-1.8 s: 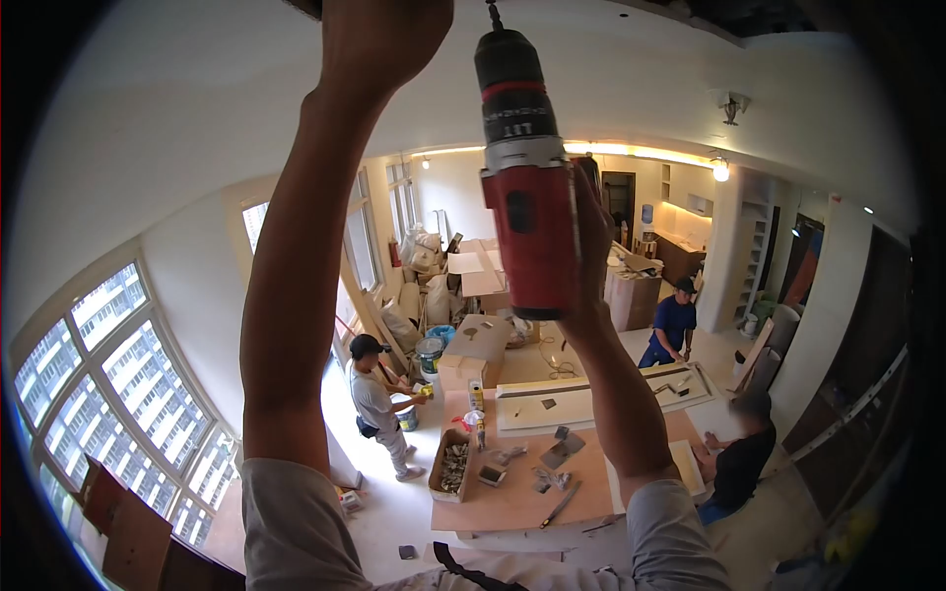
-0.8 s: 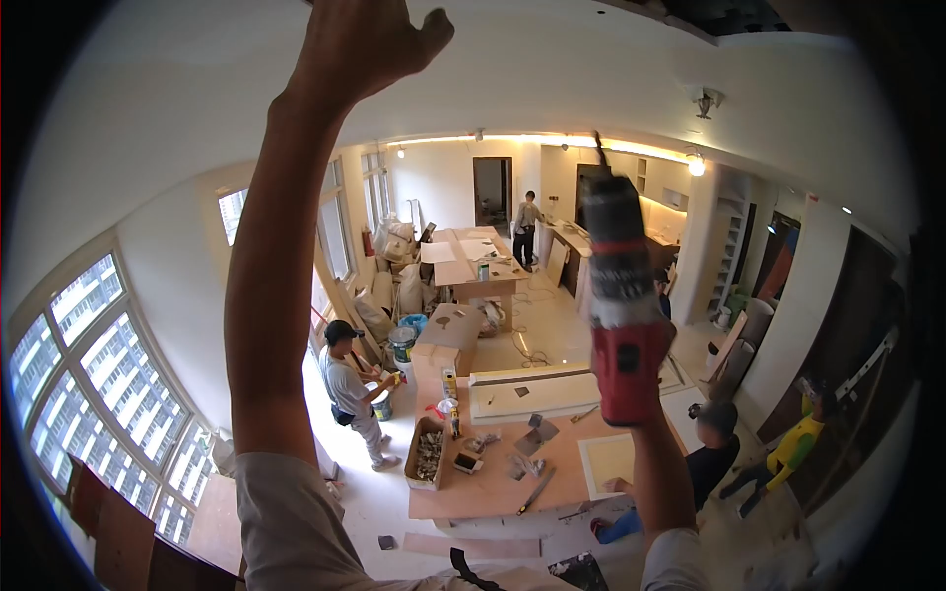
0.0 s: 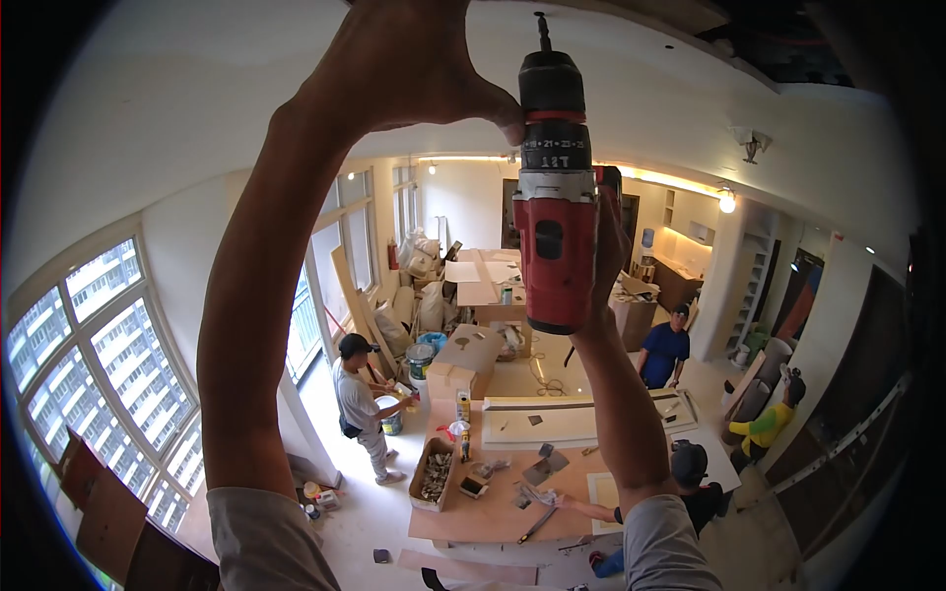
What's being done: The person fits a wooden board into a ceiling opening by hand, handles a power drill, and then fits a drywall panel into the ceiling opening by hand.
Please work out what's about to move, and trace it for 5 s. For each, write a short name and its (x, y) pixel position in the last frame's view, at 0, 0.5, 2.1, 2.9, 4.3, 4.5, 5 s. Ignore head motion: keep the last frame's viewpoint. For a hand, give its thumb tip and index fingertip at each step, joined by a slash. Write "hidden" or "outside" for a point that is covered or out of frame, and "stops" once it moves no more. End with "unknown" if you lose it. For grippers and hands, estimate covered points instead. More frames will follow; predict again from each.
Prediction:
red and black cordless drill: (559, 222) (557, 216) (555, 221) (745, 481) hidden hidden hidden
left hand: (508, 111)/outside (511, 118)/outside (495, 97)/outside (512, 6)/outside unknown
right hand: (529, 220)/(563, 195) (527, 218)/(555, 191) (546, 211)/(579, 194) (754, 474)/(744, 458) unknown

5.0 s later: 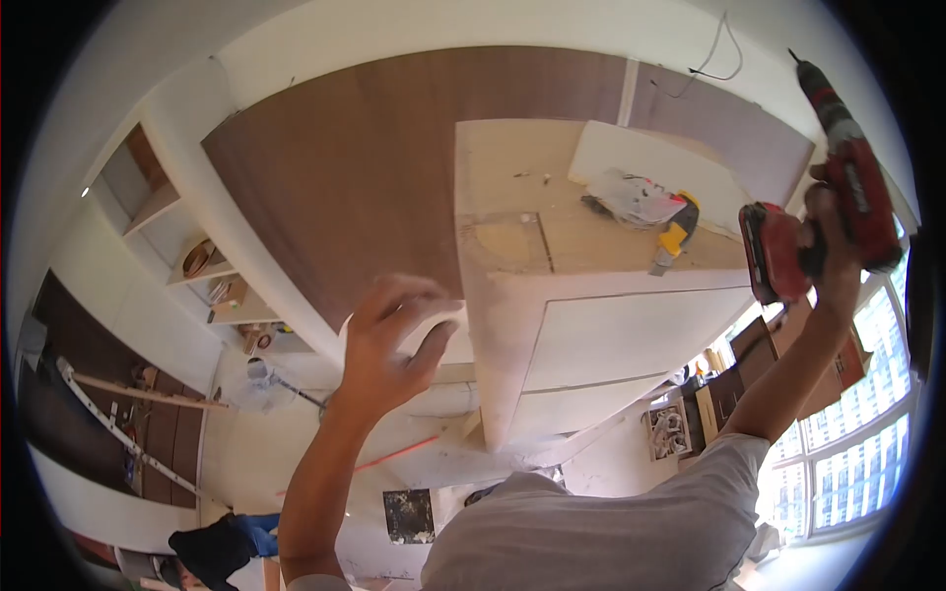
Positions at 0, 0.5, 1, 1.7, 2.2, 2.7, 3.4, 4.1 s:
red and black cordless drill: (843, 199) (737, 168) (734, 173) (734, 177) (732, 174) (732, 173) (731, 174) (795, 175)
white drywall panel: (658, 170) (658, 170) (658, 170) (658, 170) (658, 170) (658, 170) (669, 168) (690, 144)
yellow and black utility knife: (676, 235) (676, 235) (676, 235) (676, 235) (708, 218) (524, 149) hidden hidden
left hand: (439, 325)/(446, 307) (561, 165)/(554, 151) (604, 150)/(581, 143) (689, 153)/(662, 144) (690, 230)/(687, 196) (546, 141)/(522, 125) (604, 128)/(590, 135) (606, 94)/(593, 96)
right hand: (821, 195)/(815, 168) (752, 174)/(756, 148) (739, 186)/(749, 169) (737, 186)/(746, 173) (732, 184)/(744, 175) (734, 184)/(745, 175) (730, 187)/(743, 175) (782, 175)/(804, 168)

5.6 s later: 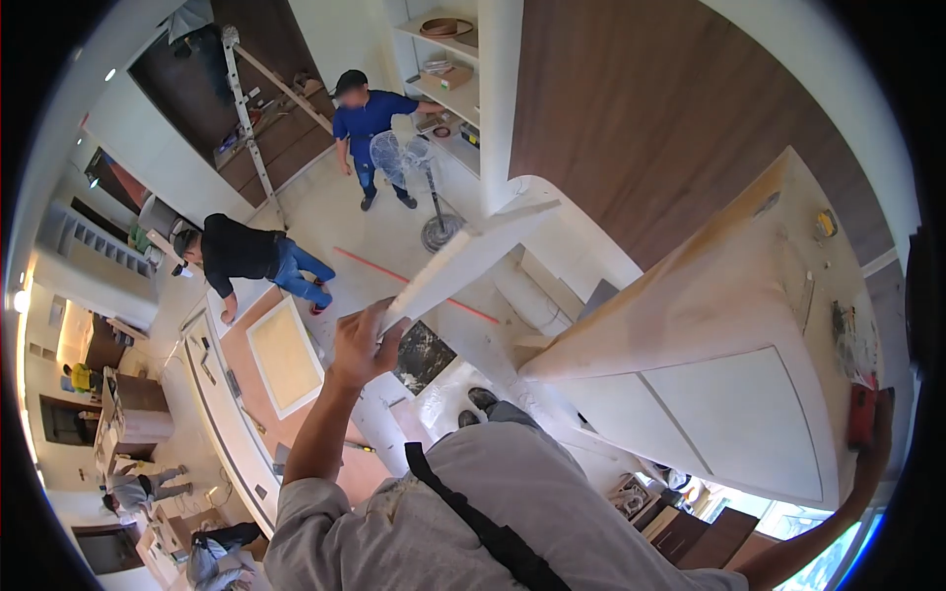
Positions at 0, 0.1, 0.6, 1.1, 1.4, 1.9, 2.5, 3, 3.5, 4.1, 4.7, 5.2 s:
white drywall panel: (461, 263) (455, 277) (409, 309) (297, 331) (247, 350) (211, 401) (190, 499) (188, 545) (190, 555) (196, 550) (185, 517) (161, 499)
left hand: (402, 321)/(393, 300) (402, 329)/(395, 309) (369, 373)/(364, 354) (284, 432)/(278, 426) (232, 469)/(223, 476) (212, 504)/(193, 520) outside outside outside outside outside outside
right hand: (876, 428)/(884, 399) (878, 439)/(888, 413) (465, 304)/(437, 306) (324, 282)/(304, 296) (270, 294)/(253, 311) (215, 367)/(202, 388) (181, 488)/(170, 508) (188, 544)/(179, 563) (185, 557)/(177, 573) (182, 539)/(185, 560) (173, 515)/(177, 542) (144, 505)/(152, 540)

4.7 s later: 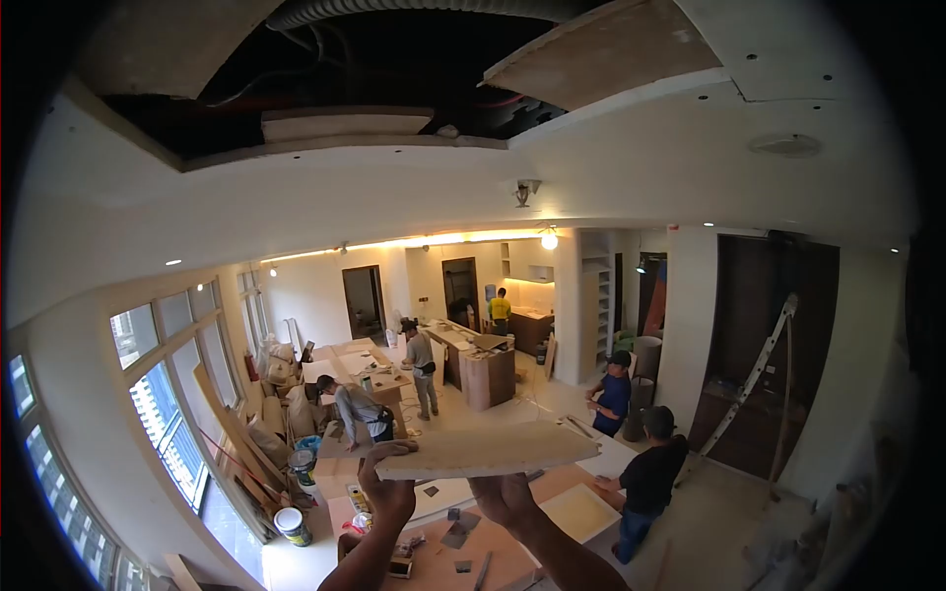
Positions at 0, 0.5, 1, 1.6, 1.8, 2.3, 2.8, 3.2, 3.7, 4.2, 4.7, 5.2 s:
white drywall panel: (488, 449) (507, 438) (528, 406) (490, 374) (505, 364) (580, 350) (460, 262) (305, 114) (321, 56) (367, 67) (351, 81) (361, 109)
left hand: (414, 458)/(402, 454) (425, 448)/(407, 438) (432, 423)/(419, 411) (435, 394)/(432, 379) (430, 393)/(424, 378) (471, 397)/(474, 381) (318, 314)/(206, 317) (204, 173)/(91, 192) (193, 102)/(87, 110) (149, 107)/(78, 129) (163, 86)/(106, 110) (193, 93)/(90, 163)
right hand: (505, 447)/(482, 443) (524, 430)/(496, 428) (542, 395)/(467, 404) (453, 428)/(562, 372) (448, 409)/(577, 353) (480, 380)/(541, 337) (404, 294)/(583, 243) (305, 156)/(486, 126) (383, 119)/(522, 141) (494, 113)/(522, 138) (513, 129)/(533, 147) (536, 131)/(544, 120)

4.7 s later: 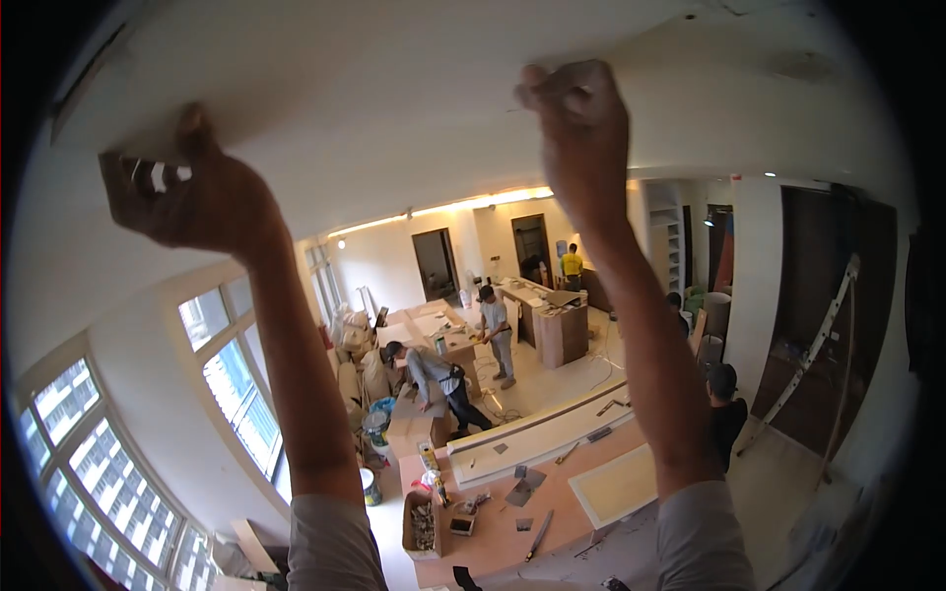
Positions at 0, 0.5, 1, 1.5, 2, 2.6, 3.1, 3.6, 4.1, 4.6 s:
white drywall panel: (355, 59) (372, 80) (361, 36) (363, 8) (354, 10) (365, 39) (394, 59) (516, 138) (538, 130) (297, 44)
left hand: (193, 98)/(146, 126) (220, 97)/(140, 169) (217, 92)/(253, 171) (222, 89)/(262, 163) (212, 95)/(254, 165) (188, 116)/(248, 152) (227, 125)/(278, 171) (391, 207)/(425, 204) (432, 205)/(461, 205) (311, 149)/(375, 147)
right hand: (520, 74)/(548, 90) (549, 74)/(557, 63) (545, 68)/(597, 52) (549, 79)/(588, 52) (549, 77)/(583, 57) (543, 73)/(588, 64) (573, 86)/(621, 77) (642, 141)/(701, 112) (665, 133)/(718, 75) unknown

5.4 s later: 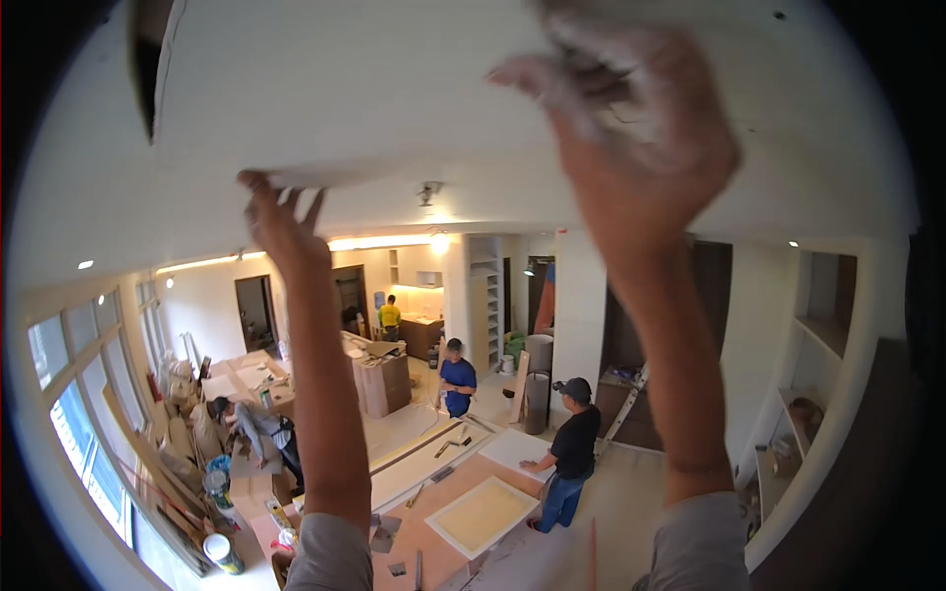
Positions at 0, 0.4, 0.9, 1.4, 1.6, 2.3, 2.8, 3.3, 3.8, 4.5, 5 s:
white drywall panel: (370, 81) (431, 130) (473, 319) (465, 419) (472, 439) (460, 443) (447, 443) (417, 456) (412, 446) (484, 460) (502, 461)
left hand: (237, 174)/(260, 173) (249, 188)/(240, 198) (363, 296)/(352, 284) (386, 408)/(377, 408) (393, 440)/(381, 436) (391, 462)/(367, 446) (388, 462)/(363, 444) (360, 471)/(337, 457) (352, 467)/(328, 446) (314, 347)/(301, 323) (226, 158)/(206, 128)
right hand: (521, 66)/(562, 32) (554, 171)/(589, 162) (596, 305)/(603, 283) (567, 403)/(567, 394) (556, 418)/(556, 408) (544, 410)/(544, 404) (529, 424)/(534, 414) (483, 440)/(488, 429) (469, 427)/(471, 404) (464, 443)/(434, 437) (464, 441)/(435, 436)

